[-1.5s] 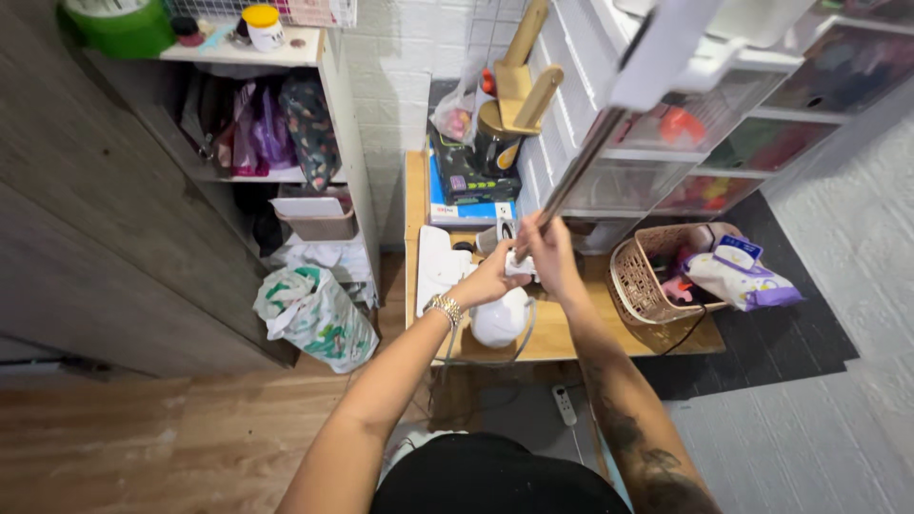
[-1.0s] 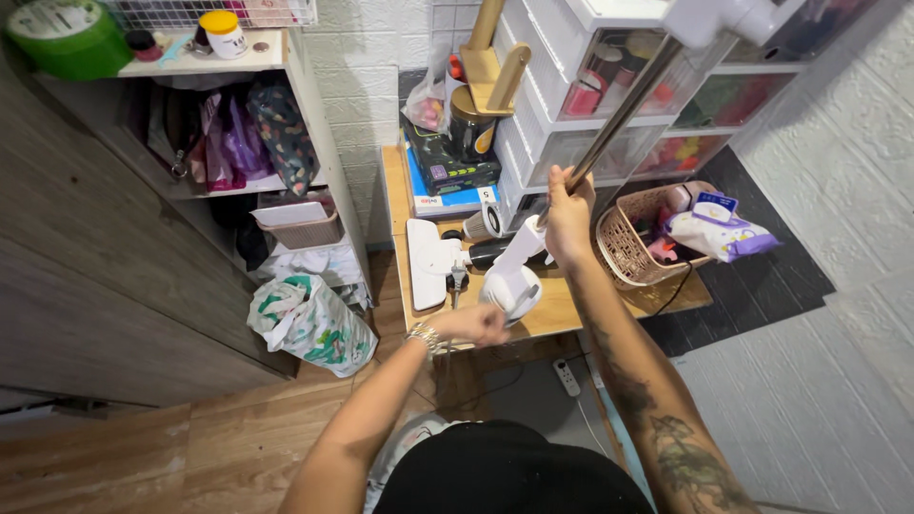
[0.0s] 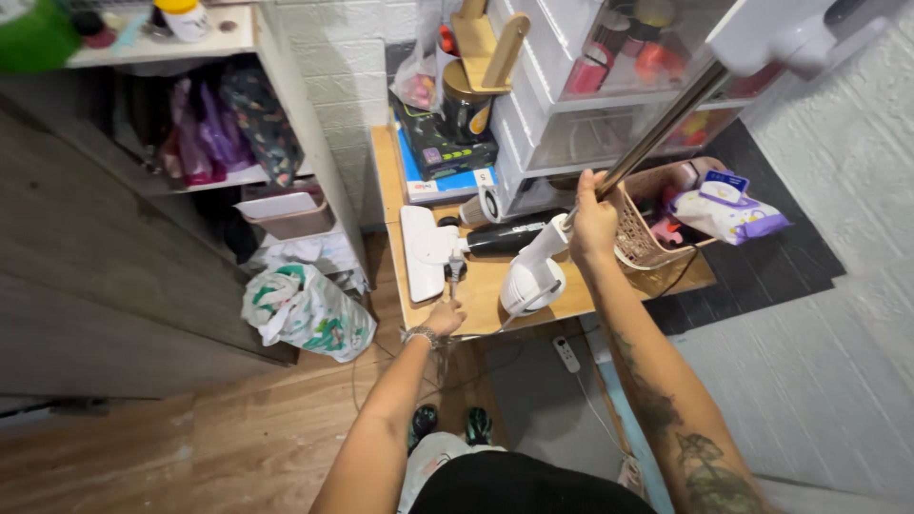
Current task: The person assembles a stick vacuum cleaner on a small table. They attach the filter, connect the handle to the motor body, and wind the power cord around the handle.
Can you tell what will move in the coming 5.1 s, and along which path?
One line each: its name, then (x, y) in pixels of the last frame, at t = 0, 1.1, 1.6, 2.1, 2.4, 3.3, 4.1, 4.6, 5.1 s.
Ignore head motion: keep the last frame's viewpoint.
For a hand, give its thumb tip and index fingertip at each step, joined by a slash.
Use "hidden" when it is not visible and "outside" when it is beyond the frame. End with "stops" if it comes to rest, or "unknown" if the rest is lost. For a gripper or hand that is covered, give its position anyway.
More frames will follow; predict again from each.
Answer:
white vacuum motor body with metal handle: (540, 260) (543, 265) (540, 260) (542, 257) (539, 259) (535, 258) (539, 265) (539, 262) (511, 259)
black dust cup with white floor head: (468, 244) (468, 244) (468, 244) (469, 217) (467, 229) (465, 247) stops
grey power cord with plug: (453, 294) (490, 327) (452, 308) stops
left hand: (468, 310)/(462, 299) (468, 374)/(471, 370) (446, 342)/(447, 340) (430, 268)/(427, 266) (413, 259)/(415, 260) (386, 274)/(384, 254) (471, 295)/(459, 297) (476, 253)/(488, 270) (437, 255)/(473, 262)
right hand: (587, 173)/(591, 183) (581, 187)/(585, 192) (574, 184)/(579, 186) (580, 187)/(585, 191) (577, 188)/(584, 190) (572, 188)/(578, 191) (587, 190)/(585, 200) (700, 169)/(684, 176) (710, 166)/(680, 178)

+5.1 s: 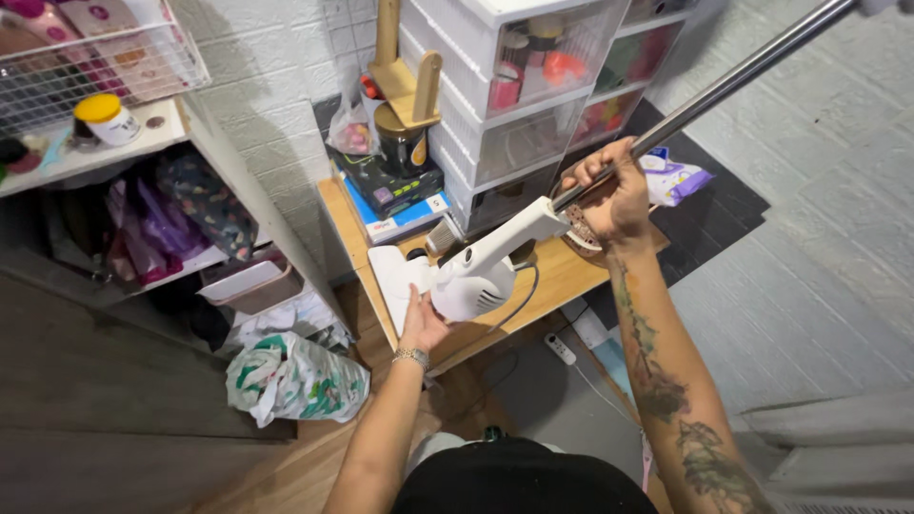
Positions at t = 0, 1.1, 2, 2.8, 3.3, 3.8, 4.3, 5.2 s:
white vacuum motor body with metal handle: (483, 271) (541, 251) (569, 242) (577, 209) (578, 207) (574, 215) (572, 215) (559, 219)
black dust cup with white floor head: (411, 280) (411, 280) (411, 280) (411, 280) (411, 280) (411, 280) (411, 280) (437, 282)
grey power cord with plug: (514, 310) (513, 321) (472, 379) (520, 286) (530, 286) (528, 321) stops
left hand: (413, 286)/(449, 283) (505, 289)/(517, 294) (467, 408)/(459, 413) (515, 291)/(517, 295) (536, 270)/(535, 270) (561, 255)/(544, 222) (566, 255)/(542, 227) (433, 314)/(430, 296)
right hand: (628, 147)/(607, 163) (626, 131)/(602, 145) (621, 136)/(607, 148) (627, 109)/(615, 119) (622, 111)/(610, 120) (595, 136)/(605, 127) (597, 147)/(619, 119) (581, 183)/(616, 158)

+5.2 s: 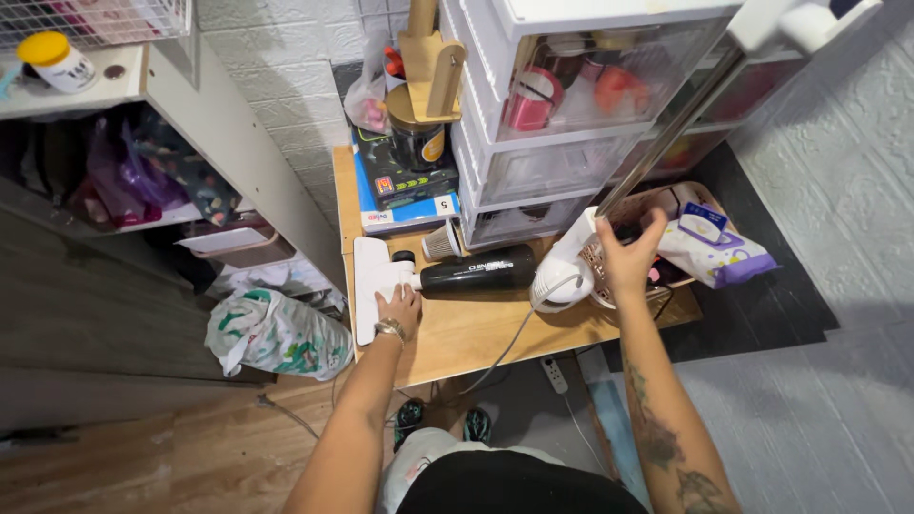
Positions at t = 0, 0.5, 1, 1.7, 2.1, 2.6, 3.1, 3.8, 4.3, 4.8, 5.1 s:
black dust cup with white floor head: (426, 280) (417, 277) (431, 271) (428, 265) (424, 265) (381, 277) (347, 247) (339, 256) (340, 262) (340, 271) (337, 274)
white cone-shaped vacuum filter: (441, 243) (441, 243) (441, 243) (444, 239) (441, 234) (465, 179) (404, 177) (370, 215) (368, 220) (357, 244) (352, 247)
left hand: (414, 311)/(418, 290) (408, 313)/(410, 292) (429, 285)/(428, 254) (429, 297)/(436, 255) (428, 300)/(433, 257) (389, 307)/(378, 262) (371, 286)/(354, 234) (380, 277)/(339, 228) (385, 277)/(347, 233) (385, 284)/(344, 243) (382, 290)/(342, 246)
right hand: (599, 223)/(649, 204) (611, 187)/(664, 170) (513, 241)/(551, 210) (449, 243)/(461, 230) (449, 232)/(454, 227) (491, 207)/(488, 181) (453, 211)/(435, 182) (379, 257)/(382, 214) (373, 252)/(359, 230) (368, 268)/(361, 255) (363, 252)/(354, 247)

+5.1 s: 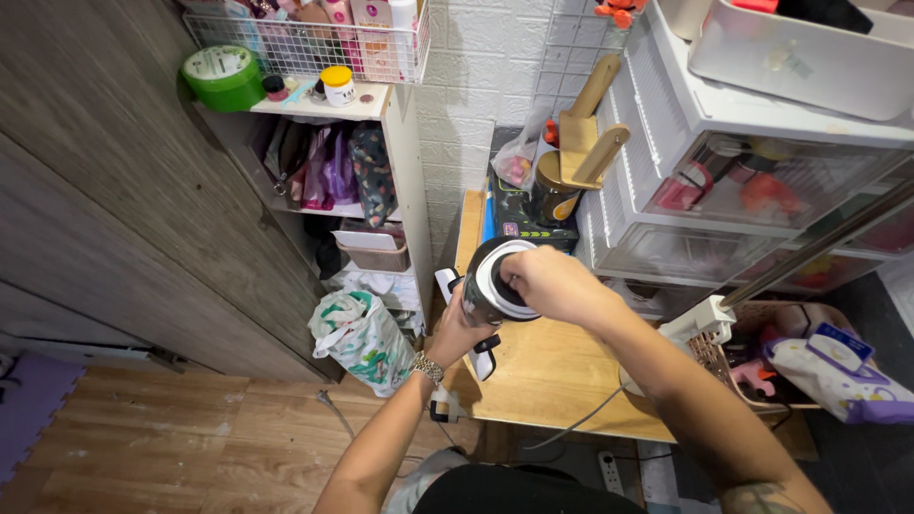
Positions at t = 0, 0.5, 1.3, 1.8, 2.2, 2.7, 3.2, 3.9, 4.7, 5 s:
white vacuum motor body with metal handle: (688, 328) (688, 328) (688, 328) (688, 328) (688, 328) (682, 357) (671, 358) (653, 350) (637, 326) (637, 309)
black dust cup with white floor head: (480, 298) (478, 291) (485, 289) (487, 297) (498, 297) (520, 309) (520, 315) (516, 311) (525, 330) (520, 330)
white cone-shaped vacuum filter: (507, 278) (507, 268) (501, 266) (499, 275) (512, 269) (537, 270) (533, 282) (532, 286) (539, 309) (530, 311)
left hand: (499, 326)/(475, 277) (494, 311)/(460, 273) (498, 315)/(469, 279) (505, 319)/(473, 282) (516, 326)/(490, 291) (545, 345)/(524, 307) (543, 354)/(509, 300) (529, 340)/(503, 286) (535, 349)/(515, 299) (532, 350)/(514, 302)
right hand: (517, 285)/(508, 279) (518, 269)/(512, 266) (498, 272)/(499, 282) (525, 267)/(507, 260) (744, 288)/(802, 275) (739, 307)/(751, 293) (696, 292)/(704, 296) (726, 297)/(724, 298) (771, 289)/(756, 289) (786, 268)/(770, 271)

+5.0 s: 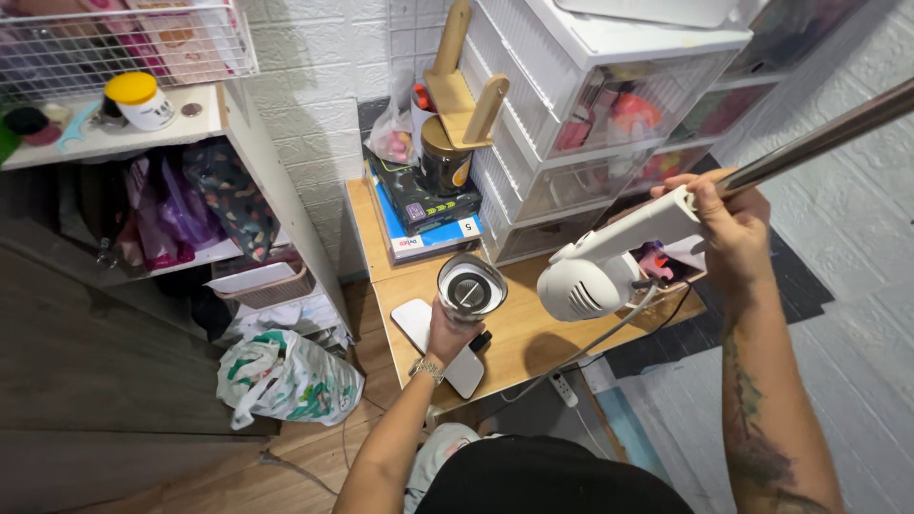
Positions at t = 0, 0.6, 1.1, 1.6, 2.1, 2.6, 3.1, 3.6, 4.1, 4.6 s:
white vacuum motor body with metal handle: (603, 267) (734, 392) (589, 462) (624, 385) (602, 339) (509, 301) (528, 282) (576, 278) (539, 274) (540, 275)
white cone-shaped vacuum filter: (468, 290) (470, 296) (477, 309) (489, 330) hidden hidden hidden hidden hidden hidden
left hand: (485, 327)/(450, 287) (477, 334)/(445, 278) (525, 285)/(513, 206) (556, 247)/(502, 180) (493, 283)/(462, 221) (435, 307)/(413, 231) (467, 277)/(427, 216) (491, 292)/(441, 213) (474, 328)/(432, 260) (478, 324)/(443, 263)
right hand: (702, 183)/(687, 189) (769, 123)/(730, 149) (665, 89)/(641, 122) outside/(589, 7) (519, 217)/(533, 77) (435, 218)/(414, 89) (413, 214)/(466, 63) (503, 183)/(552, 100) (493, 188)/(537, 113) (486, 205)/(528, 137)

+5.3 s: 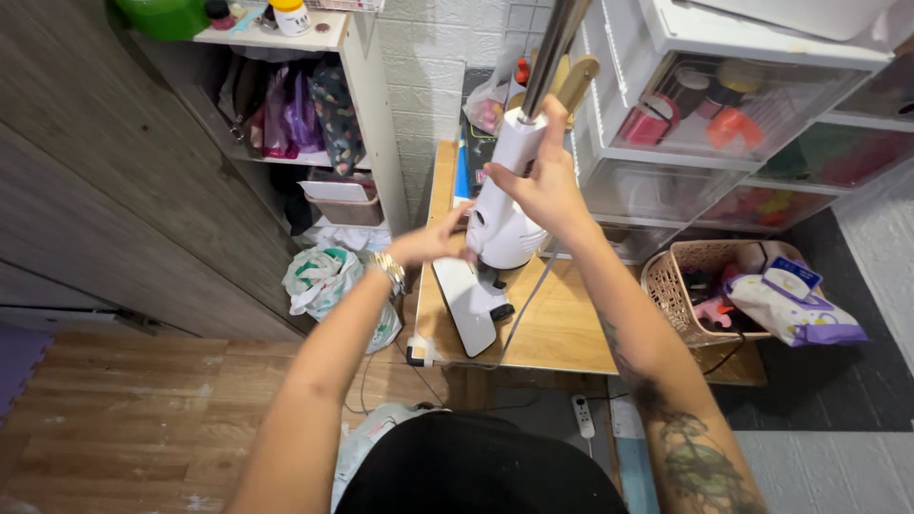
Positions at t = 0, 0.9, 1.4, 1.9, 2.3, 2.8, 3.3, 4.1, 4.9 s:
white vacuum motor body with metal handle: (504, 203) (513, 197) (513, 203) (517, 212) (551, 217) (594, 235) (597, 235) (564, 231) (555, 223)
black dust cup with white floor head: (496, 274) (490, 276) (498, 273) (494, 273) (488, 273) (515, 278) (525, 281) (524, 280) (515, 287)
left hand: (477, 264)/(476, 200) (486, 244)/(510, 187) (492, 253)/(500, 179) (521, 290)/(497, 232) (508, 299)/(482, 234) (524, 310)/(513, 234) (535, 309)/(530, 233) (538, 302)/(527, 236) (523, 250)/(540, 200)
right hand: (490, 169)/(544, 97) (487, 200)/(506, 183) (491, 203)/(513, 173) (496, 203)/(515, 185) (555, 184)/(558, 182) (641, 191)/(643, 193) (642, 184)/(669, 175) (570, 197)/(595, 186) (532, 218)/(571, 184)

